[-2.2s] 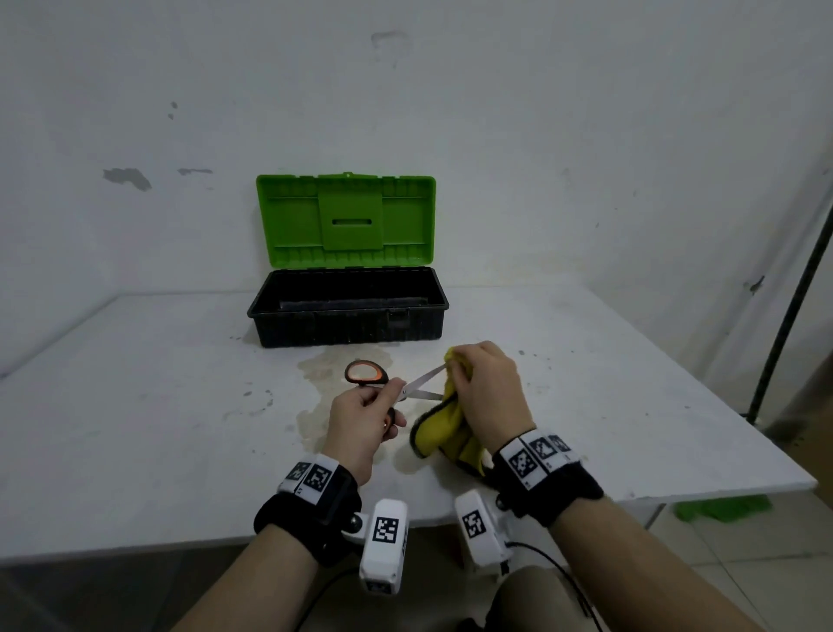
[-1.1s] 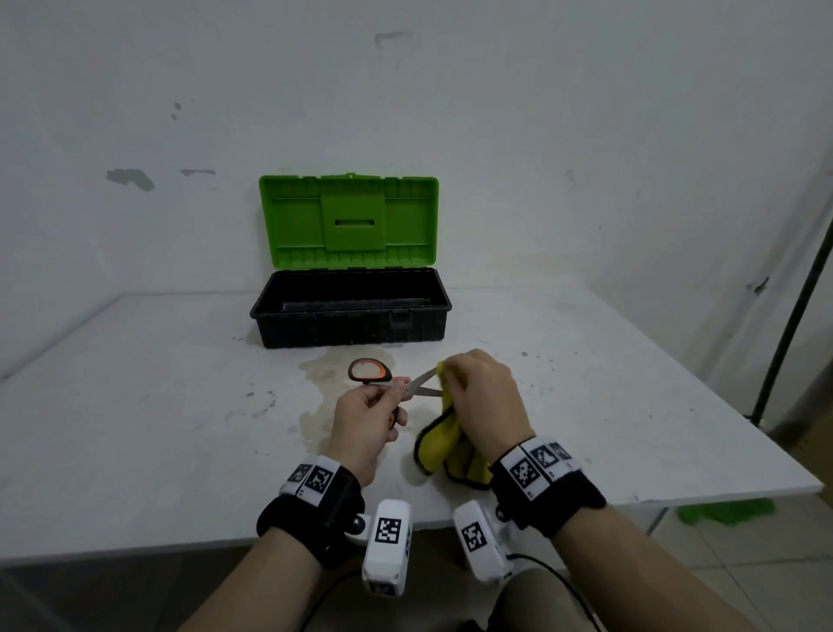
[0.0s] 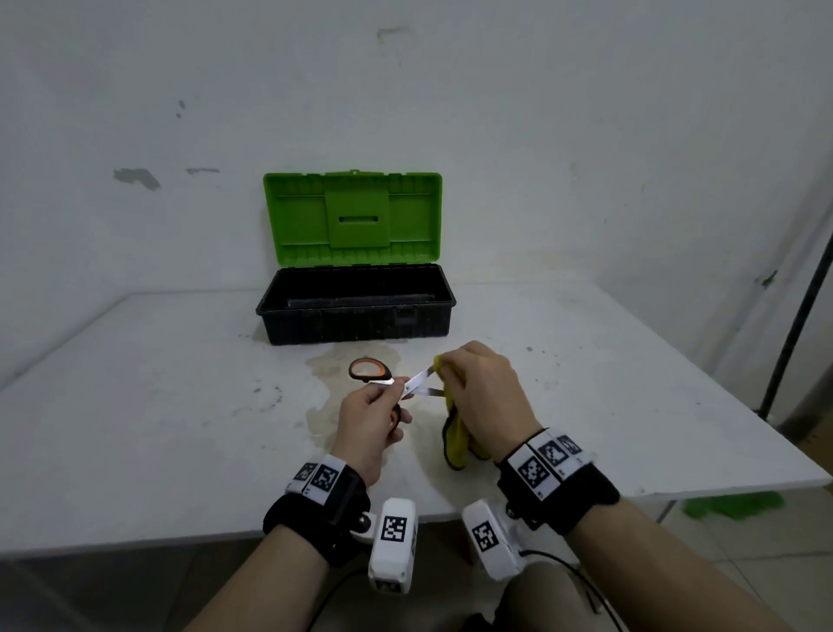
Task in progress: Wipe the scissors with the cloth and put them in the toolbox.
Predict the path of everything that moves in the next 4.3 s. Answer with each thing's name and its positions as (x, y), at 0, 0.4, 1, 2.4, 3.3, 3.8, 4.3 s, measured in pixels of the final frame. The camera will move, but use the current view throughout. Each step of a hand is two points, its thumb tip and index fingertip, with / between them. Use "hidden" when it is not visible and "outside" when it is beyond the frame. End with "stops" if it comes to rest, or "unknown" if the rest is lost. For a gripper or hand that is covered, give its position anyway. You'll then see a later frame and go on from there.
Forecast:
orange and black handled scissors: (401, 390) (403, 388) (402, 401) (416, 406) (419, 401) (410, 405) (418, 408)
yellow cloth with black trim: (454, 427) (431, 470) (435, 469) (466, 465) (453, 469) (476, 441) (455, 465)
left hand: (399, 381)/(410, 384) (401, 381)/(421, 380) (405, 394)/(422, 395) (416, 417)/(427, 410) (416, 400)/(424, 387) (409, 403)/(408, 399) (420, 402)/(417, 399)
right hand: (447, 367)/(439, 371) (417, 407)/(401, 399) (423, 400)/(411, 404) (439, 399)/(436, 406) (434, 398)/(425, 401) (463, 383)/(459, 368) (432, 410)/(426, 399)

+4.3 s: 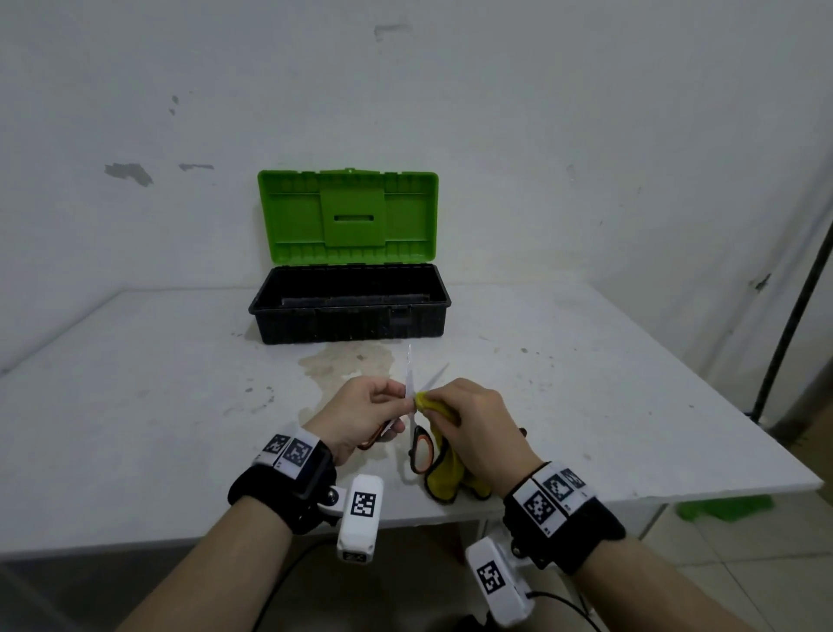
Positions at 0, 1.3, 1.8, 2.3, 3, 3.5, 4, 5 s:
orange and black handled scissors: (411, 409) (410, 409) (410, 406) (407, 409) (400, 423) (399, 424) (405, 423) (406, 411)
yellow cloth with black trim: (448, 466) (453, 461) (442, 465) (441, 466) (465, 463) (444, 465) (444, 468) (440, 479)
left hand: (413, 403)/(410, 400) (408, 407)/(406, 401) (407, 404)/(403, 399) (403, 408)/(400, 403) (396, 423)/(399, 413) (400, 424)/(397, 422) (405, 422)/(400, 419) (402, 403)/(405, 405)
right hand: (425, 411)/(419, 400) (435, 387)/(433, 390) (428, 398)/(423, 392) (424, 401)/(421, 394) (446, 394)/(443, 395) (410, 407)/(405, 404) (418, 395)/(415, 396) (413, 399)/(414, 404)

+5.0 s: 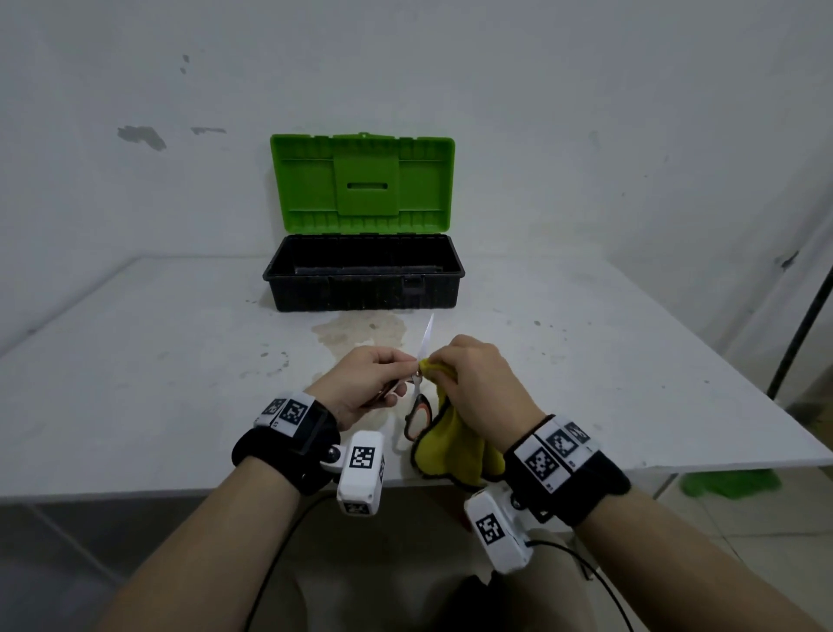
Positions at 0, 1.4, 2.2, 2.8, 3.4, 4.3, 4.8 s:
orange and black handled scissors: (419, 377) (406, 390) (421, 387) (421, 383) (419, 366) (421, 348) (432, 318)
yellow cloth with black trim: (452, 442) (441, 450) (455, 459) (460, 458) (457, 475) (504, 352) (522, 344)
left hand: (415, 369)/(418, 371) (425, 368)/(424, 374) (421, 380)/(428, 385) (418, 368)/(423, 369) (411, 357)/(417, 358) (413, 338)/(418, 341) (392, 317)/(408, 325)
right hand: (427, 364)/(428, 369) (429, 383)/(421, 387) (425, 394)/(417, 395) (422, 398)/(409, 400) (426, 413)/(418, 418) (499, 319)/(503, 310) (442, 345)/(442, 357)

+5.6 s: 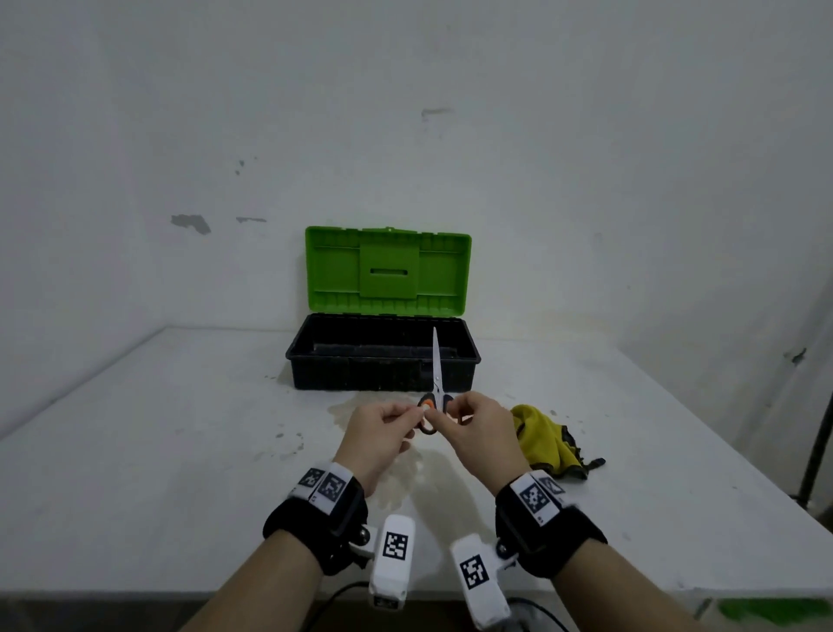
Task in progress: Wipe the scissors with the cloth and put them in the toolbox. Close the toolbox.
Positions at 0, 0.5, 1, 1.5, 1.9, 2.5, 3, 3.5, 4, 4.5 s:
orange and black handled scissors: (437, 387) (422, 297) (335, 342) hidden hidden hidden hidden hidden hidden hidden
green lid of black toolbox: (388, 272) (388, 272) (388, 272) (388, 272) (388, 272) (387, 270) (386, 272) (386, 287) (387, 320) (386, 329)
left hand: (421, 406)/(425, 413) (307, 317)/(302, 316) (289, 354)/(289, 347) (291, 353)/(290, 347) (285, 333)/(284, 340) (312, 265)/(302, 270) (302, 229)/(305, 234) (294, 279)/(290, 279) (294, 326)/(288, 322) (294, 346)/(286, 343)
right hand: (428, 405)/(448, 419) (416, 308)/(435, 331) (328, 344)/(351, 344) (310, 354)/(327, 356) (360, 338)/(369, 348) (459, 273)/(470, 292) (471, 234)/(469, 256) (464, 279)/(473, 292) (462, 332)/(473, 329) (462, 353)/(475, 343)

